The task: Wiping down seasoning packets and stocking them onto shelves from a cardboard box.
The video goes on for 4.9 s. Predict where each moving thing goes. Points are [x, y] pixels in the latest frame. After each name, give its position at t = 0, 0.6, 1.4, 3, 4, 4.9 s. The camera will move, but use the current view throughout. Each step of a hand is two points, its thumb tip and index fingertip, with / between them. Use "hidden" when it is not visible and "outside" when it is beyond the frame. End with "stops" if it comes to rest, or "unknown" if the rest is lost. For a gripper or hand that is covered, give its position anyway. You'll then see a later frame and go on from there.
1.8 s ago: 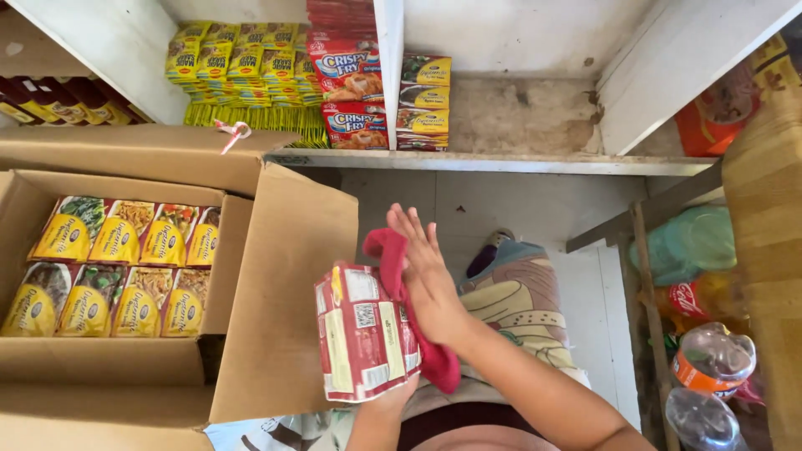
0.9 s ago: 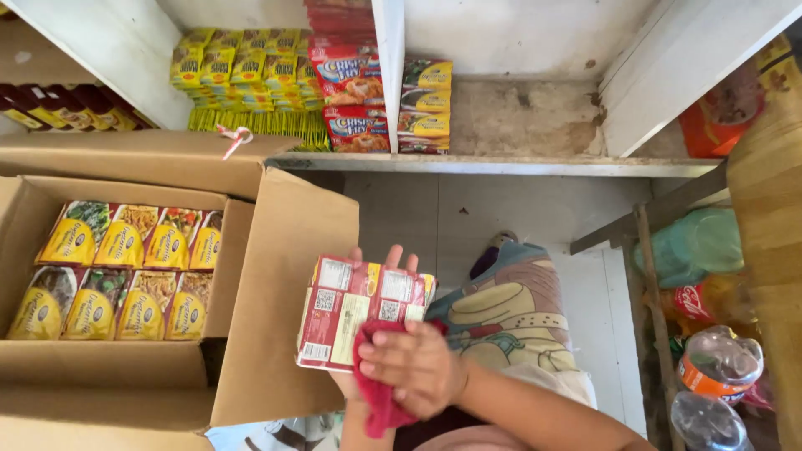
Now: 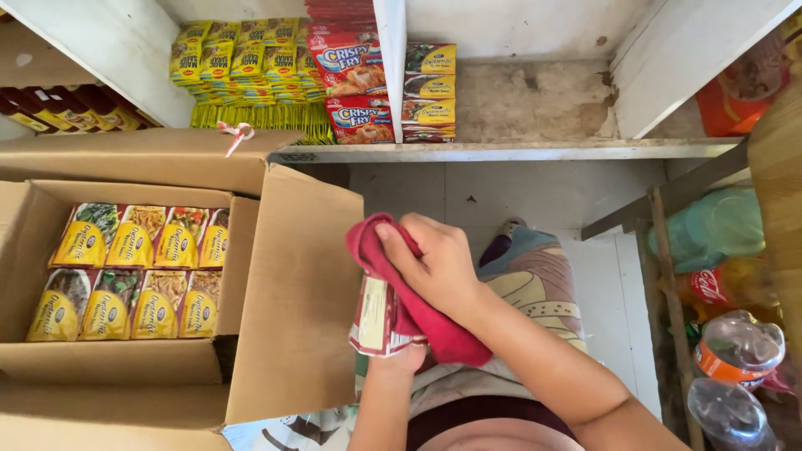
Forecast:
bundle of maroon and yellow seasoning packets: [380, 313] [365, 319] [381, 313] [384, 322] [393, 325] [376, 285]
red cloth: [414, 298] [407, 336] [407, 364] [421, 307] [457, 334] [412, 300]
left hand: [381, 273]/[398, 249] [365, 293]/[380, 247] [378, 306]/[389, 273] [390, 362]/[403, 328] [397, 276]/[416, 268] [383, 246]/[411, 231]
right hand: [385, 231]/[407, 247] [397, 298]/[391, 251] [386, 310]/[386, 269] [415, 265]/[415, 250] [454, 253]/[432, 263] [412, 311]/[413, 257]

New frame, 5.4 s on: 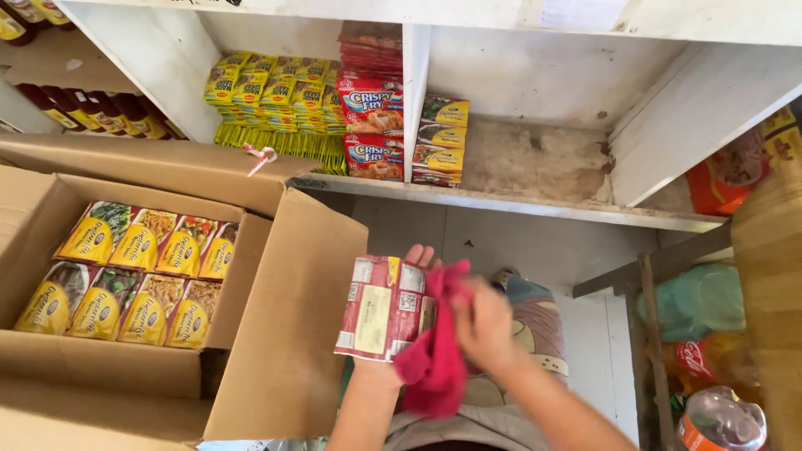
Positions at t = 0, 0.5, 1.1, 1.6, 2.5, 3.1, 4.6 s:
bundle of maroon and yellow seasoning packets: [383, 309] [381, 315] [369, 310] [382, 338] [376, 330] [391, 335] [402, 326]
red cloth: [436, 347] [604, 225] [412, 289] [429, 269] [437, 314] [502, 354] [462, 295]
left hand: [370, 277]/[410, 250] [358, 279]/[408, 258] [376, 295]/[410, 261] [386, 312]/[416, 298] [369, 307]/[401, 281] [365, 290]/[432, 277] [397, 307]/[420, 277]
right hand: [454, 293]/[451, 281] [717, 248]/[756, 201] [388, 343]/[397, 278] [380, 308]/[404, 313] [400, 328]/[415, 335] [483, 349]/[472, 326] [422, 331]/[437, 343]

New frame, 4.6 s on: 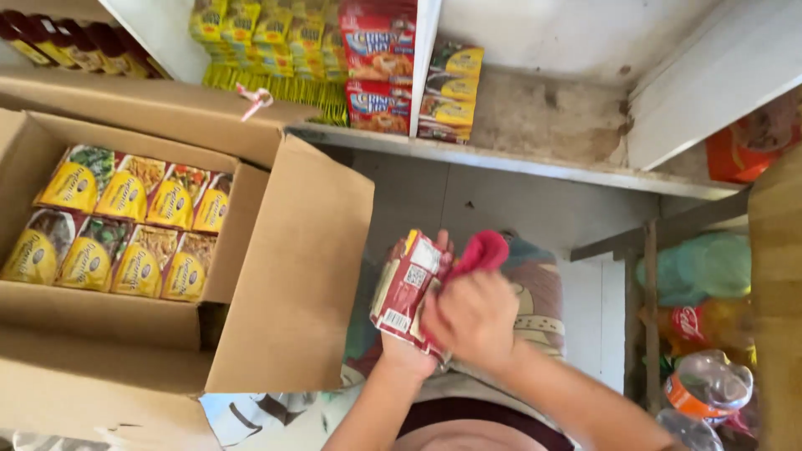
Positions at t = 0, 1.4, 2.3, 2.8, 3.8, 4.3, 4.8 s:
bundle of maroon and yellow seasoning packets: [407, 293] [421, 309] [425, 306] [423, 336] [435, 306] [443, 302] [412, 318]
red cloth: [474, 263] [568, 250] [519, 256] [509, 273] [508, 330] [527, 300] [503, 272]
left hand: [403, 274]/[427, 243] [391, 267]/[435, 233] [398, 270]/[432, 230] [394, 285]/[424, 252] [439, 266]/[477, 256] [433, 258]/[478, 236] [408, 275]/[425, 248]
right hand: [430, 299]/[446, 312] [585, 266]/[603, 238] [454, 282]/[465, 278] [500, 251]/[500, 234] [493, 314]/[491, 302] [527, 272]/[539, 256] [435, 272]/[458, 300]

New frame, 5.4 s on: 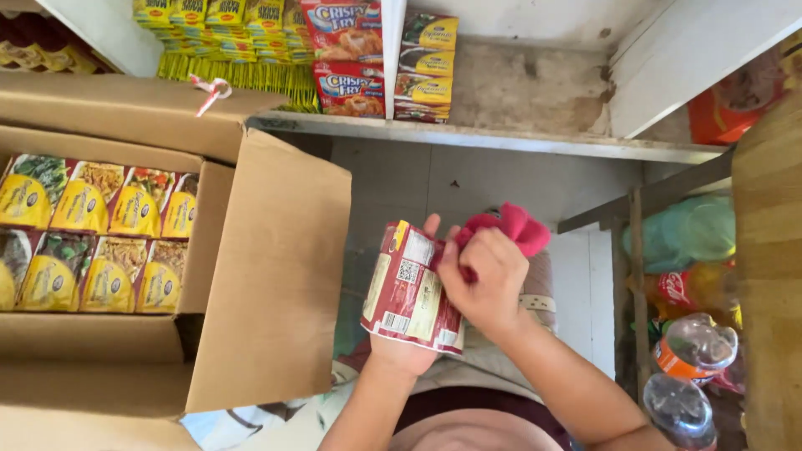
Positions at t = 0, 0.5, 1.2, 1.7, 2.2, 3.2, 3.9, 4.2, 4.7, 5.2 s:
bundle of maroon and yellow seasoning packets: [411, 291] [408, 281] [411, 278] [392, 306] [407, 296] [412, 302] [422, 299] [417, 263] [426, 304] [418, 276]
red cloth: [504, 234] [481, 289] [461, 294] [489, 272] [508, 304] [463, 268] [496, 255] [482, 275] [474, 236] [485, 301]
left hand: [386, 255]/[421, 222] [385, 254]/[428, 222] [405, 259]/[440, 227] [375, 259]/[414, 226] [377, 271]/[414, 257] [397, 268]/[432, 236] [401, 283]/[432, 237] [398, 273]/[432, 237] [405, 282]/[433, 249] [379, 265]/[412, 218]
right hand: [436, 269]/[456, 295] [426, 310]/[445, 332] [393, 352]/[404, 362] [422, 295]/[445, 314] [477, 303]/[473, 291] [426, 308]/[429, 287] [429, 284]/[446, 287] [389, 300]/[404, 301] [418, 240]/[434, 242] [416, 329]/[431, 331]

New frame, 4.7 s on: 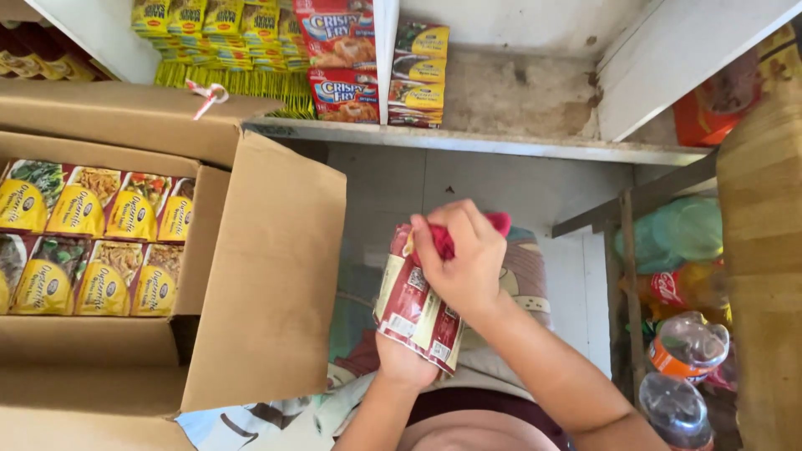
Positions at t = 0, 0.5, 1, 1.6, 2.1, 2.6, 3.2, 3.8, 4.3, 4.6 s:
bundle of maroon and yellow seasoning packets: [417, 304] [408, 276] [400, 282] [417, 282] [404, 305] [416, 319] [418, 320] [402, 278] [393, 298] [399, 290]
red cloth: [461, 236] [473, 299] [485, 264] [468, 299] [515, 330] [503, 340] [500, 339] [478, 266] [466, 269] [471, 309]
left hand: [396, 284]/[423, 250] [369, 266]/[401, 219] [383, 274]/[404, 231] [413, 281]/[430, 239] [344, 262]/[399, 222] [383, 263]/[427, 235] [403, 268]/[444, 244] [392, 259]/[427, 229] [375, 279]/[406, 234] [363, 263]/[390, 222]
right hand: [406, 241]/[422, 243] [406, 328]/[421, 330] [420, 288]/[428, 283] [412, 330]/[425, 326] [495, 300]/[476, 278] [480, 324]/[473, 314] [473, 321]/[471, 309] [425, 281]/[448, 263] [403, 292]/[423, 301] [402, 347]/[419, 346]

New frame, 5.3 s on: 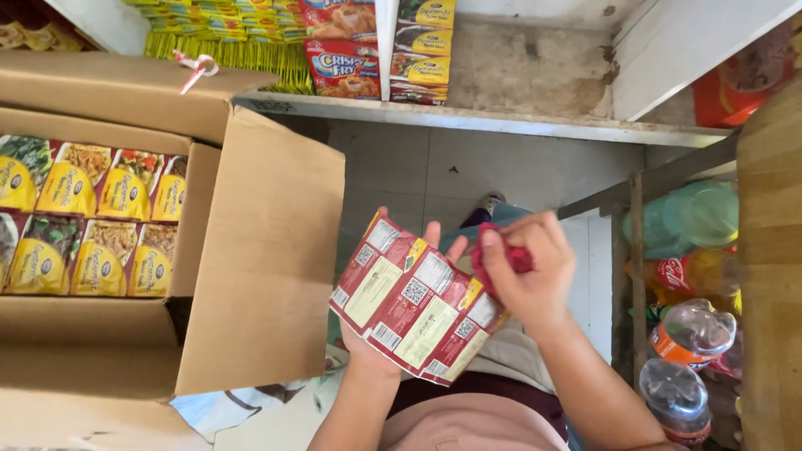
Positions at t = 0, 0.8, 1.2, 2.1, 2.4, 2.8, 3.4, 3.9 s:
bundle of maroon and yellow seasoning packets: [414, 303] [419, 301] [440, 305] [407, 295] [406, 304] [403, 294] [397, 292] [399, 302]
red cloth: [503, 259] [530, 329] [528, 316] [469, 248] [485, 247] [506, 241] [479, 269] [499, 253]
left hand: [345, 256]/[385, 211] [371, 249]/[427, 220] [429, 264]/[471, 241] [394, 254]/[436, 229] [395, 261]/[439, 233] [382, 254]/[433, 235] [384, 257]/[433, 237] [373, 263]/[422, 234]
right hand: [489, 235]/[506, 247] [504, 318]/[501, 310] [502, 297]/[502, 290] [402, 275]/[424, 283] [399, 276]/[423, 288] [422, 272]/[439, 291] [408, 290]/[431, 309] [427, 272]/[452, 293]

